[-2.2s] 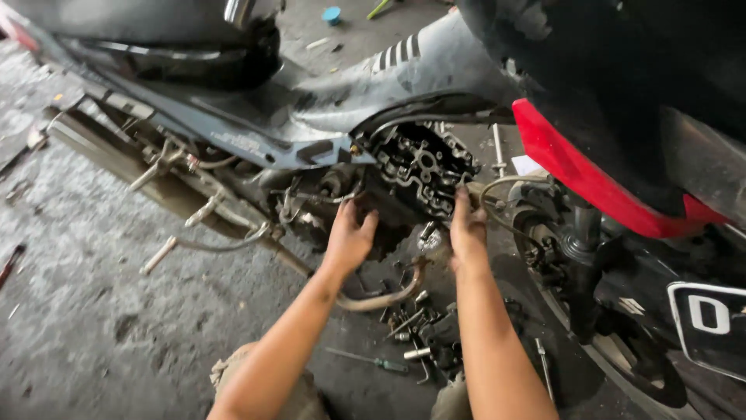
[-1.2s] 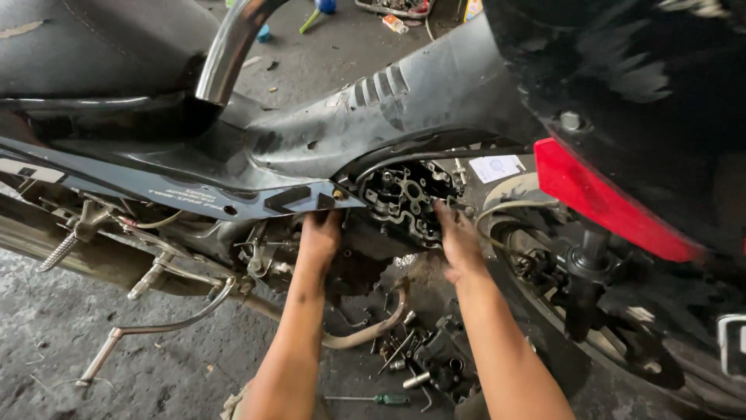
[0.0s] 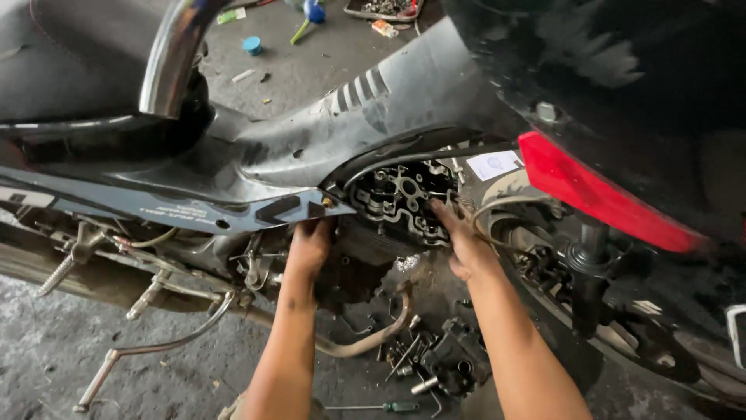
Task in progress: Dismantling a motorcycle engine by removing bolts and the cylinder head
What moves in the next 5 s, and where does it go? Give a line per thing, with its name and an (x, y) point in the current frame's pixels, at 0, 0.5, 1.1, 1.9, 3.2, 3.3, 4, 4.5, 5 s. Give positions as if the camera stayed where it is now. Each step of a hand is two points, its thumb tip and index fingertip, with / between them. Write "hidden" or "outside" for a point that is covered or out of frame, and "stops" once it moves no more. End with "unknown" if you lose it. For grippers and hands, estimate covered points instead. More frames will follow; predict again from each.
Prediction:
left hand: (329, 220)/(329, 216) (332, 217)/(336, 220) (335, 210)/(341, 213) (343, 230)/(350, 216) (345, 227)/(342, 219) (344, 227)/(340, 220) (344, 231)/(339, 223) (340, 235)/(335, 226) (349, 229)/(346, 222)
right hand: (424, 198)/(441, 197) (440, 206)/(444, 202) (428, 198)/(422, 196) (438, 196)/(430, 197) (427, 199)/(424, 195) (423, 197)/(421, 195) (428, 198)/(427, 197) (427, 199)/(426, 198) (424, 205)/(428, 204)

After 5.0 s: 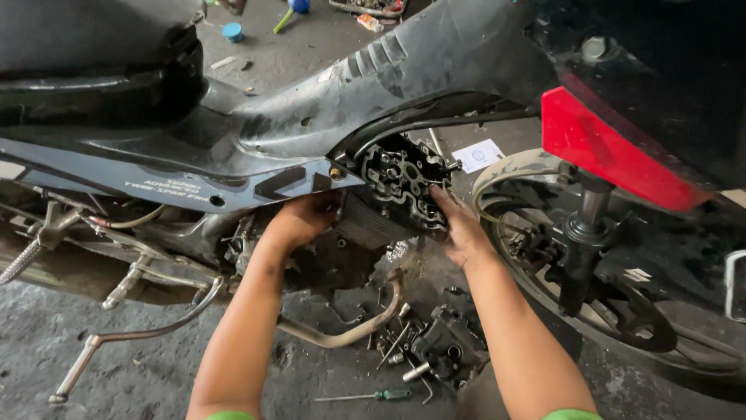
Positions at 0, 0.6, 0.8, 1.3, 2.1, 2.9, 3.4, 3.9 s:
right hand: (426, 183)/(427, 185) (379, 183)/(386, 176) (380, 178)/(386, 173) (382, 176)/(384, 171) (387, 192)/(396, 180) (376, 173)/(393, 180) (431, 189)/(435, 198) (421, 197)/(418, 198)

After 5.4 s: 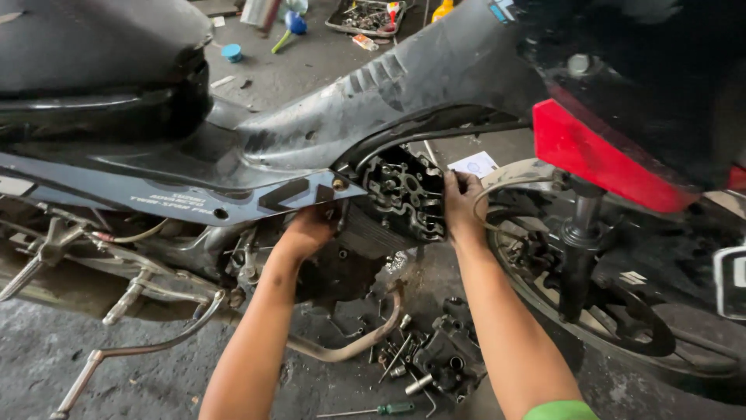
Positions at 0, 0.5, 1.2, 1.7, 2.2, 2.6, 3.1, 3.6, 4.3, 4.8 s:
long black cam chain guide: (450, 177) (461, 179) (470, 183) (467, 169) (486, 172) (479, 167) (480, 168) (484, 158) (444, 291) (429, 294)
left hand: (335, 221)/(337, 219) (332, 233)/(335, 228) (328, 229)/(333, 220) (328, 231)/(331, 221) (322, 225)/(327, 221) (330, 226)/(328, 225) (331, 227)/(330, 225) (331, 228)/(331, 226) (337, 234)/(339, 234) (330, 235)/(334, 234)
right hand: (449, 173)/(451, 176) (464, 172)/(462, 173) (492, 173)/(491, 172) (463, 175)/(477, 161) (513, 164)/(515, 163) (503, 157)/(507, 149) (515, 163)/(497, 153) (500, 153)/(494, 148) (441, 286)/(448, 278) (428, 277)/(434, 272)

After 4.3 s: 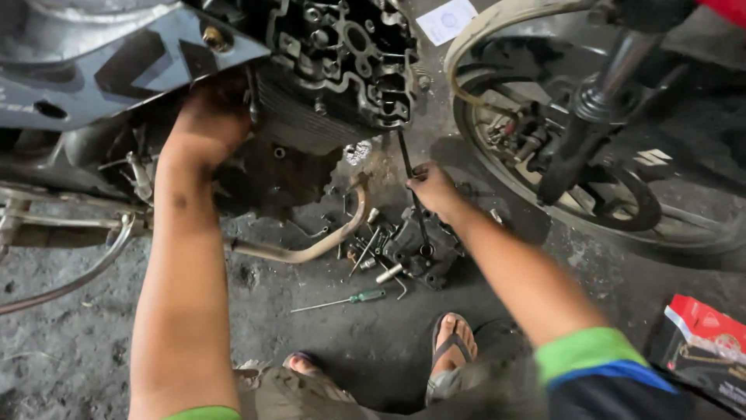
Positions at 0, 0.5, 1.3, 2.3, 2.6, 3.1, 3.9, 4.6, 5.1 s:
long black cam chain guide: (411, 183) (397, 184) (375, 217) stops
left hand: (265, 125)/(270, 125) (257, 128)/(263, 126) (252, 91)/(260, 87) (264, 96)/(265, 80) (259, 104)/(262, 91) (252, 108)/(253, 96) (223, 81)/(222, 78) (217, 79)/(219, 90) (262, 63)/(256, 90)
right hand: (408, 177)/(416, 165) (396, 163)/(402, 157) (377, 127)/(379, 122) (291, 32)/(301, 30) (288, 38)/(313, 44) (293, 53)/(303, 44) (289, 53)/(293, 32) (285, 54)/(287, 36) (287, 53)/(303, 42)

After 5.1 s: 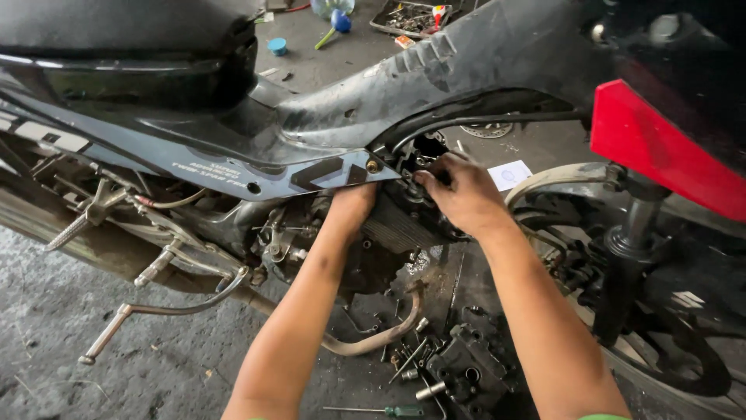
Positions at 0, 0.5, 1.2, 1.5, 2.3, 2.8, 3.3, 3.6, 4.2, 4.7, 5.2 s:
silver socket: (430, 391) (430, 391) (430, 391) (430, 391) (430, 391) (430, 391) (427, 355) (445, 267) (463, 145) hidden hidden
left hand: (395, 180)/(377, 197) (382, 174)/(369, 184) (382, 170)/(373, 174) (380, 170)/(372, 171) (361, 235)/(347, 227) (420, 381)/(408, 374) (419, 366)/(411, 360) (448, 289)/(442, 259) (440, 153)/(445, 127) (461, 152)/(444, 151) (466, 159)/(449, 146)
right hand: (416, 177)/(426, 172) (415, 177)/(420, 170) (418, 174)/(424, 169) (416, 176)/(420, 169) (421, 225)/(428, 210) (432, 367)/(430, 366) (441, 355)/(441, 354) (440, 289)/(446, 270) (428, 158)/(442, 152) (433, 164)/(439, 159) (446, 160)/(442, 154)

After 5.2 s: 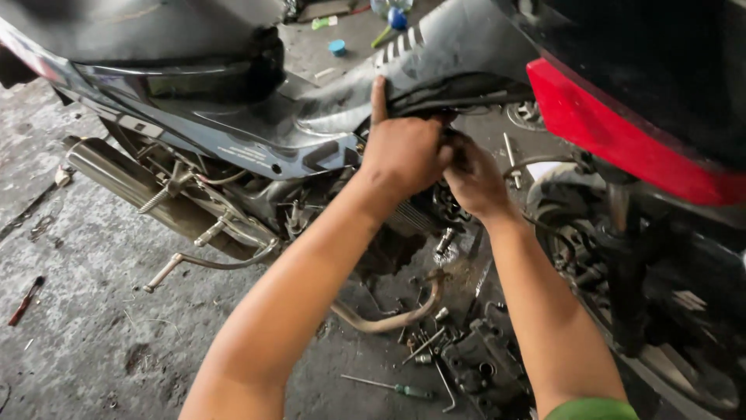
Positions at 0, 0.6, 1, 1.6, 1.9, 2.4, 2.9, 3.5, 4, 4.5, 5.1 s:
left hand: (450, 146)/(440, 134) (449, 137)/(451, 137) (453, 145)/(439, 142) (440, 152)/(432, 124) (445, 149)/(433, 143) (444, 147)/(440, 144) (451, 144)/(432, 136) (420, 179)/(408, 143) (424, 169)/(410, 149) (438, 180)/(419, 170) (421, 169)/(420, 171)
right hand: (439, 148)/(440, 143) (434, 153)/(435, 147) (435, 147)/(440, 151) (434, 151)/(445, 151) (430, 155)/(429, 159) (433, 162)/(433, 157) (437, 154)/(437, 150) (427, 127)/(448, 131) (433, 129)/(440, 120) (434, 128)/(437, 114) (433, 140)/(447, 132)

